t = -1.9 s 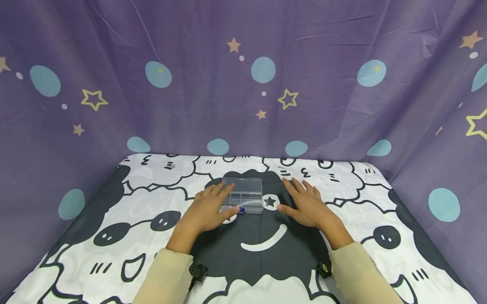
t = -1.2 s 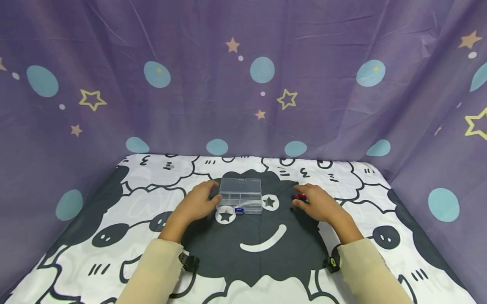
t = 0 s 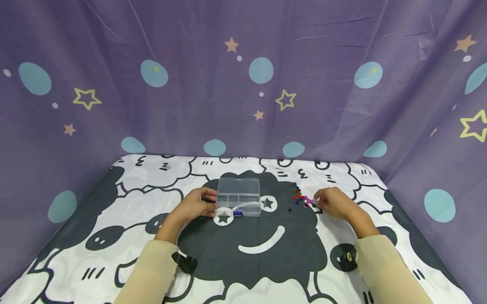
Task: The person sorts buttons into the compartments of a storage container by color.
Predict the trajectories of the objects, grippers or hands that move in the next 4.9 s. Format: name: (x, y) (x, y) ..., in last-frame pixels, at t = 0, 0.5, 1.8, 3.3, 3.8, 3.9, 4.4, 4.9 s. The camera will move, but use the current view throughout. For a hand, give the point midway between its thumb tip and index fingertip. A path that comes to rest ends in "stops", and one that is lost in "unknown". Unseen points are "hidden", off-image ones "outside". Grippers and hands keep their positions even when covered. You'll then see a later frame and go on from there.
small pink button: hidden (312, 201) (310, 199) (275, 196) (263, 198) (262, 198) (257, 199) (258, 203)
right hand: (312, 202) (308, 201) (307, 200) (270, 198) (259, 198) (257, 199) (251, 199) (263, 191)

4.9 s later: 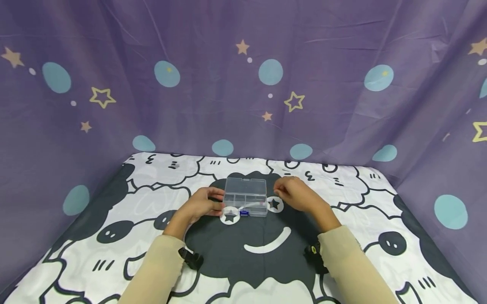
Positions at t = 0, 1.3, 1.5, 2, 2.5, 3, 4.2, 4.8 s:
small pink button: hidden hidden hidden (315, 200) (315, 199) (315, 199) (296, 191) (276, 195)
right hand: (269, 191) (304, 189) (306, 191) (310, 198) (310, 202) (311, 202) (291, 191) (272, 195)

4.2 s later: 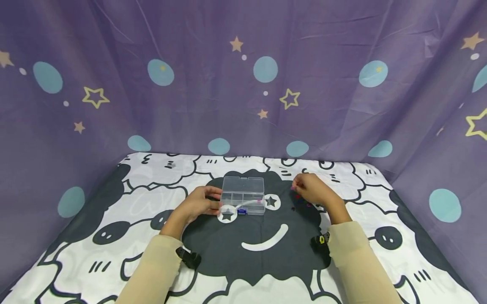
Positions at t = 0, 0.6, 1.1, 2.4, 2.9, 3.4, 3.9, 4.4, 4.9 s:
small pink button: (293, 188) (272, 193) (265, 195) (262, 199) (262, 199) hidden hidden hidden hidden
right hand: (288, 189) (269, 193) (260, 194) (264, 192) (281, 191) (299, 191) (306, 193) stops

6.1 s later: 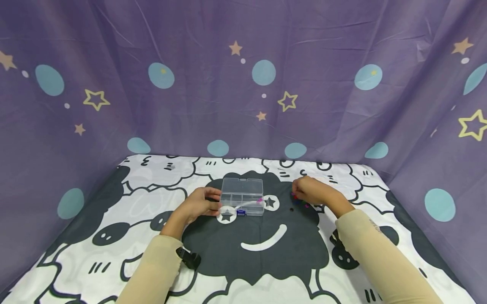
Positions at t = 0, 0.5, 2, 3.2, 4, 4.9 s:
small pink button: (294, 194) (281, 195) (262, 198) hidden hidden hidden
right hand: (290, 195) (279, 196) (258, 200) (277, 196) (300, 197) (307, 201)

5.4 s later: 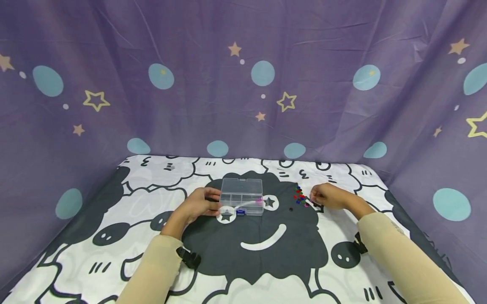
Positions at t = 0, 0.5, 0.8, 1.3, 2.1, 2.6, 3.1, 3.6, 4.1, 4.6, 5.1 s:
small pink button: (310, 199) (309, 198) (307, 197) (301, 194) (287, 196) (279, 194) (270, 193) (264, 196) (260, 198) hidden hidden
right hand: (308, 200) (307, 198) (304, 196) (299, 195) (284, 196) (275, 194) (266, 194) (260, 196) (257, 197) (264, 196) (279, 197)

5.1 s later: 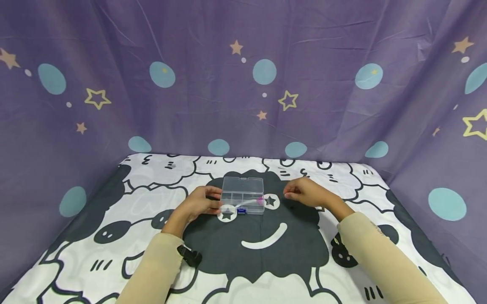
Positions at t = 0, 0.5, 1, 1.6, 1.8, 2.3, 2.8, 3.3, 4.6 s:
small pink button: hidden hidden (308, 202) (306, 201) (306, 201) (307, 199) (300, 193) (288, 191) (261, 201)
right hand: (280, 196) (296, 201) (303, 205) (302, 206) (303, 205) (304, 200) (296, 195) (283, 192) (257, 203)

